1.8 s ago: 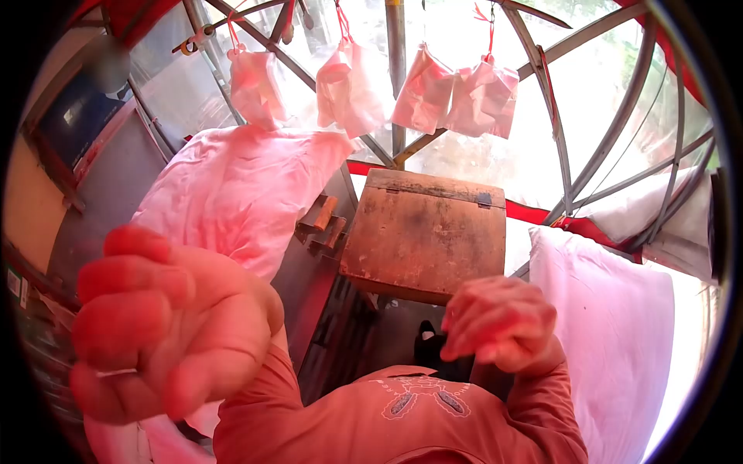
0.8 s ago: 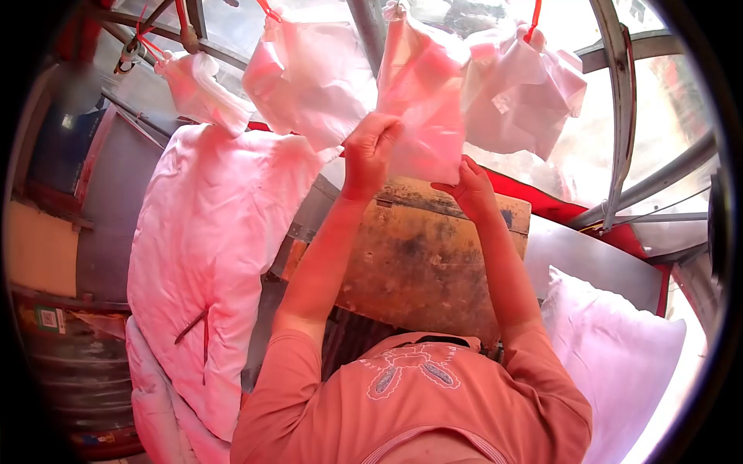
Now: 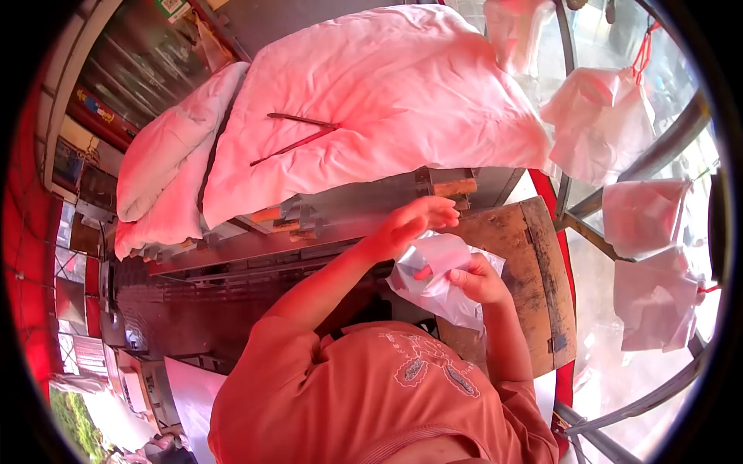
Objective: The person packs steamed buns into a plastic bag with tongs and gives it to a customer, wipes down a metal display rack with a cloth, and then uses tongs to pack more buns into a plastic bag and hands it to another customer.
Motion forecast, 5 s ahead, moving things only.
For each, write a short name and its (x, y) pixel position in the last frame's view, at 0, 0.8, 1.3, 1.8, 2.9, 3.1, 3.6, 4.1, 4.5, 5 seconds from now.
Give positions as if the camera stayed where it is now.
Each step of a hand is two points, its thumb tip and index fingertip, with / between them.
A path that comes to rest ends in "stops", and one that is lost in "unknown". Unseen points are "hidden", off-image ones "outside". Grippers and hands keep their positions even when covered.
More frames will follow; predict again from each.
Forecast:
clear plastic bag: (441, 276) (282, 235) (228, 255) (216, 244) (203, 311) (187, 306) (159, 300) (138, 246) hidden hidden
folded white quilt: (174, 139) (174, 139) (174, 139) (174, 139) (174, 139) (174, 139) (141, 174) (129, 180) (96, 177) (155, 171)
left hand: (423, 217)/(452, 208) (260, 230)/(266, 235) (209, 243)/(212, 247) (187, 275)/(185, 280) (192, 309)/(196, 307) (173, 302)/(177, 301) (157, 308)/(161, 308) (119, 213)/(126, 213) (127, 178)/(131, 178) (171, 119)/(178, 112)
right hand: (456, 264)/(442, 264) (287, 192)/(284, 202) (226, 203)/(234, 194) (245, 192)/(245, 197) (163, 177)/(176, 172) (154, 158)/(171, 166) (156, 156)/(170, 157) (155, 161)/(162, 164) (79, 153)/(82, 145) (98, 288)/(100, 274)

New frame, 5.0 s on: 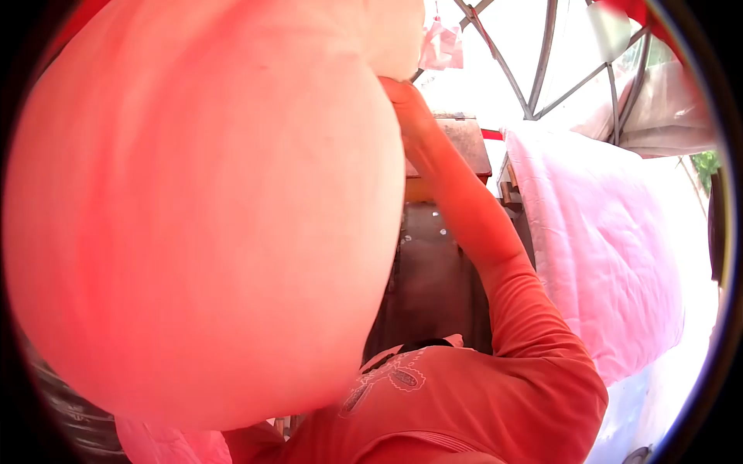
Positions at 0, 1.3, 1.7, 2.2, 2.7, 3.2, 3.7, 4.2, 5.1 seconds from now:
clear plastic bag: hidden (386, 170) (371, 165) (325, 341) outside outside hidden hidden hidden
folded white quilt: (209, 209) (416, 101) (398, 90) outside stops
white quilt cover: (234, 431) (234, 431) (234, 431) (234, 431) (234, 431) (234, 431) outside (177, 386) (180, 418)
metal tongs: outside outside outside outside outside outside outside (99, 360) outside
left hand: (141, 275)/(140, 271) (361, 141)/(362, 143) (367, 165)/(362, 166) (333, 383)/(320, 377) outside outside unknown
right hand: (357, 82)/(344, 73) (466, 115)/(472, 115) (418, 119)/(415, 103) (284, 268)/(272, 269) outside outside outside (135, 391)/(128, 378) outside

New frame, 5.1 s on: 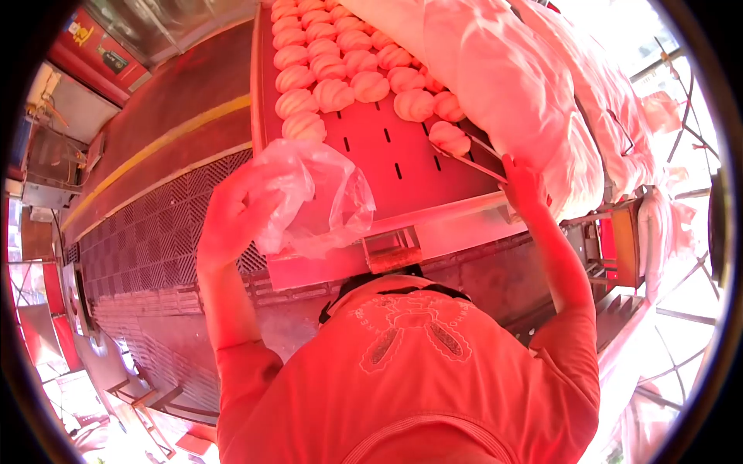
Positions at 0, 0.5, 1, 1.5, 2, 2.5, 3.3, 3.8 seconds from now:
clear plastic bag: (311, 197) (321, 176) (347, 175) (328, 185) (360, 173) (458, 124) (335, 164) (333, 198)
metal tongs: (474, 157) (453, 130) (451, 119) (461, 169) (424, 146) (491, 199) (503, 129) (323, 124)
twisted steamed bun: (449, 139) (428, 129) (436, 165) (436, 165) (433, 151) (488, 193) (363, 179) (360, 189)
twisted steamed bun: (413, 104) (413, 104) (426, 109) (403, 139) (406, 133) (478, 148) (319, 185) (319, 207)
left hand: (276, 200)/(286, 170) (287, 180)/(284, 154) (298, 172)/(309, 137) (262, 191)/(271, 152) (312, 147)/(333, 105) (422, 131)/(441, 80) (299, 189)/(282, 144) (292, 244)/(288, 184)
right hand: (505, 186)/(509, 163) (479, 154)/(483, 132) (482, 142)/(490, 125) (499, 193)/(502, 155) (456, 166)/(459, 146) (504, 231)/(490, 233) (550, 173)/(535, 153) (354, 136)/(360, 101)

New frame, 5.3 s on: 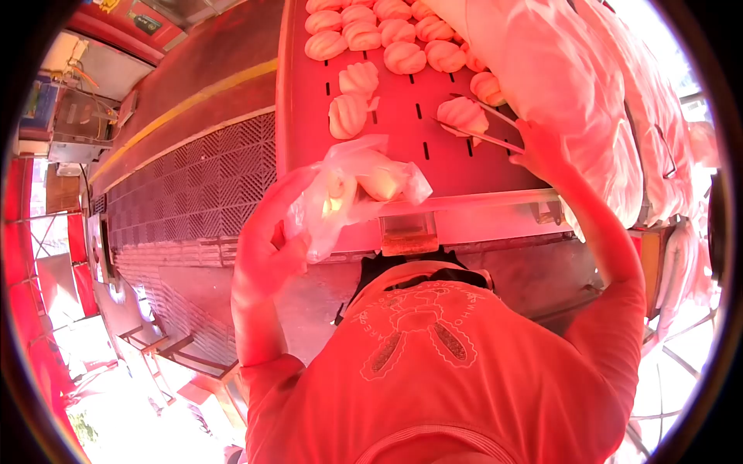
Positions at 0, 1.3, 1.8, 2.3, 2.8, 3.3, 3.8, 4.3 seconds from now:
clear plastic bag: (354, 191) (310, 178) (352, 141) (375, 130) (339, 115) (360, 121) (358, 121) (351, 107)
metal tongs: (485, 125) (353, 76) (482, 129) (378, 131) (384, 45) (482, 117) (422, 127) (439, 72)
twisted steamed bun: (383, 181) (351, 171) (378, 170) (386, 141) (392, 120) (409, 142) (404, 130) (397, 118)
twisted steamed bun: (337, 193) (305, 180) (331, 165) (316, 141) (305, 125) (319, 125) hidden hidden
twisted steamed bun: (347, 115) (323, 74) (423, 81) (395, 118) (338, 103) (355, 108) hidden hidden
twisted steamed bun: (359, 80) (285, 77) (388, 64) (366, 117) (334, 132) (352, 140) hidden hidden
twisted steamed bun: (462, 116) (454, 111) (454, 111) (454, 111) (454, 111) (454, 111) (367, 109) (366, 101)
left hand: (302, 240)/(311, 176) (262, 216)/(268, 159) (319, 141)/(328, 87) (334, 136)/(339, 86) (278, 128)/(275, 87) (296, 114)/(292, 72) (311, 112)/(314, 65) (300, 111)/(299, 66)
right hand: (516, 152)/(517, 123) (388, 87)/(384, 64) (532, 186)/(520, 149) (405, 125)/(420, 109) (399, 90)/(412, 70) (506, 157)/(519, 125) (475, 161)/(474, 125) (472, 77)/(472, 61)

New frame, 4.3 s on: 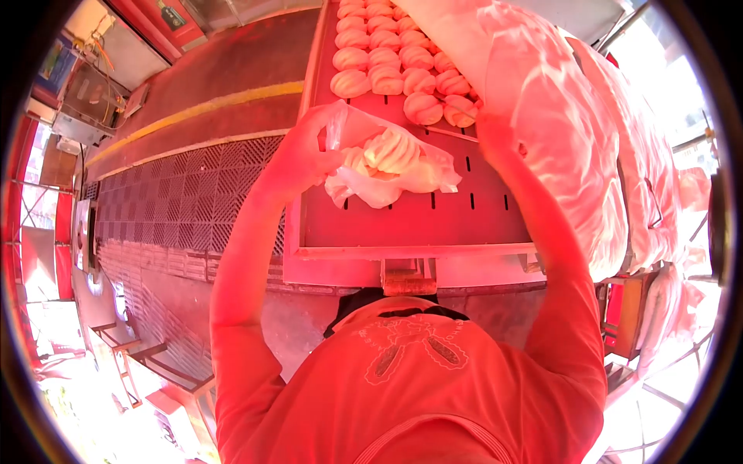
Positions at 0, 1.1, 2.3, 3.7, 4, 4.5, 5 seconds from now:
clear plastic bag: (387, 160) (363, 160) (252, 196) (233, 422) (241, 454) outside outside
white quilt cover: (551, 122) (551, 122) (551, 122) (245, 254) hidden hidden hidden
metal tongs: (455, 128) (481, 107) (629, 161) hidden hidden hidden hidden
twisted steamed bun: (391, 151) (367, 153) hidden hidden hidden hidden hidden
left hand: (341, 155)/(343, 110) (268, 149)/(276, 119) (134, 301)/(144, 233) outside outside outside outside
right hand: (483, 136)/(486, 121) (455, 127)/(454, 124) (614, 161)/(616, 160) (212, 249)/(208, 228) (153, 302)/(153, 293) (169, 379)/(171, 374) (169, 426)/(171, 422)

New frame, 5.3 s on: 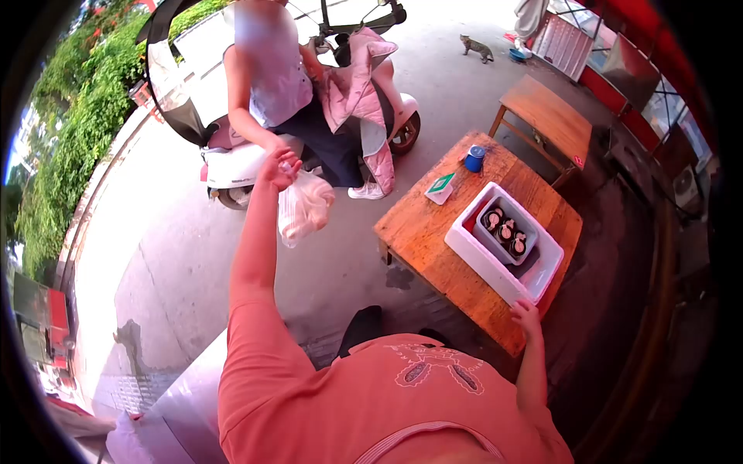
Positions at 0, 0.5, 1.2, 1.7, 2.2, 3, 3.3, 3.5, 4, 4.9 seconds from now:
clear plastic bag: (304, 206) (306, 49) (306, 49) (306, 49) hidden hidden hidden hidden hidden hidden
left hand: (286, 147)/(290, 152) (343, 229)/(340, 229) (458, 332)/(457, 337) (563, 347)/(559, 349) (597, 320)/(593, 318) (642, 230)/(638, 228) (645, 215)/(641, 214) (627, 213)/(626, 215) (626, 157)/(622, 156) (592, 113)/(592, 116)
right hand: (515, 305)/(515, 301) (463, 394)/(465, 392) (504, 453)/(502, 453) (550, 432)/(549, 434) (607, 393)/(609, 394) (654, 302)/(653, 303) (650, 290)/(649, 291) (657, 234)/(657, 235) (650, 193)/(650, 194) (613, 100)/(612, 101)

